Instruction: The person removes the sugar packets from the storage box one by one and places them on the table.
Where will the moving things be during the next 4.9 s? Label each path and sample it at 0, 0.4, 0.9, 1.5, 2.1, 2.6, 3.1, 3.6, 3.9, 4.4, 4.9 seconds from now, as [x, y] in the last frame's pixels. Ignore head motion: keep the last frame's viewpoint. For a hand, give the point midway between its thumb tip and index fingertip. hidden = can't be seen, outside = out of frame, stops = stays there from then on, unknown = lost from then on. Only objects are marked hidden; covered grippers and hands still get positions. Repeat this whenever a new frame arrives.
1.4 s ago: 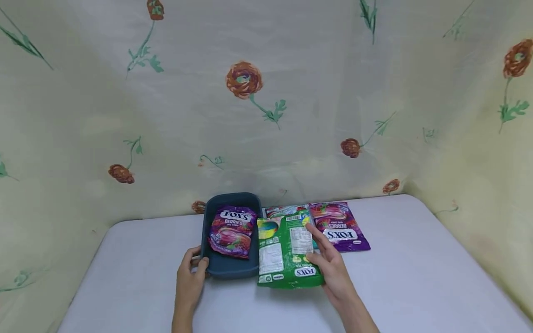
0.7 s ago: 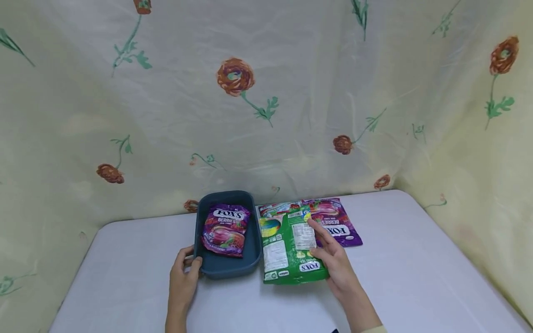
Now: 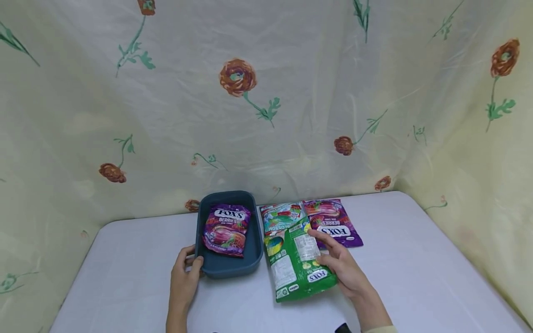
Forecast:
green Fox's candy packet: [299, 264] [299, 271] [302, 278] [298, 281] stops
right hand: [319, 238] [320, 249] [322, 257] [319, 263] [321, 261] [327, 240] [301, 232] [264, 226] [256, 224] [254, 222] [251, 220]

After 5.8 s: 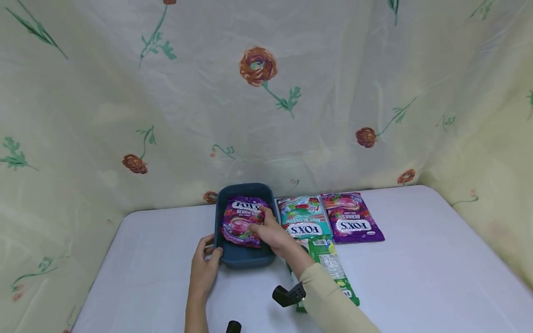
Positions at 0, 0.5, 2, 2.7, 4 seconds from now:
purple Fox's berries candy packet: [245, 221] [244, 222] [244, 220] [247, 219] [305, 229]
right hand: [267, 211] [267, 212] [264, 211] [270, 209] [331, 220]

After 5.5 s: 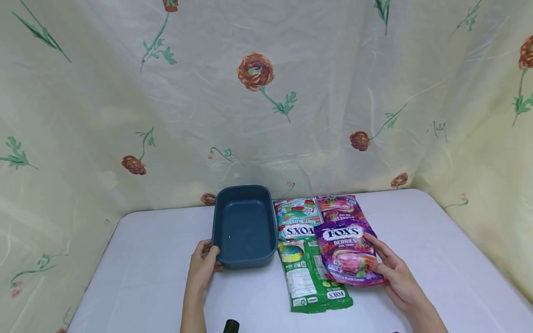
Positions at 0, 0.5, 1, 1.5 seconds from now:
purple Fox's berries candy packet: [349, 251] [355, 255] [359, 261] [359, 264]
right hand: [371, 242] [376, 247] [380, 252] [376, 253]

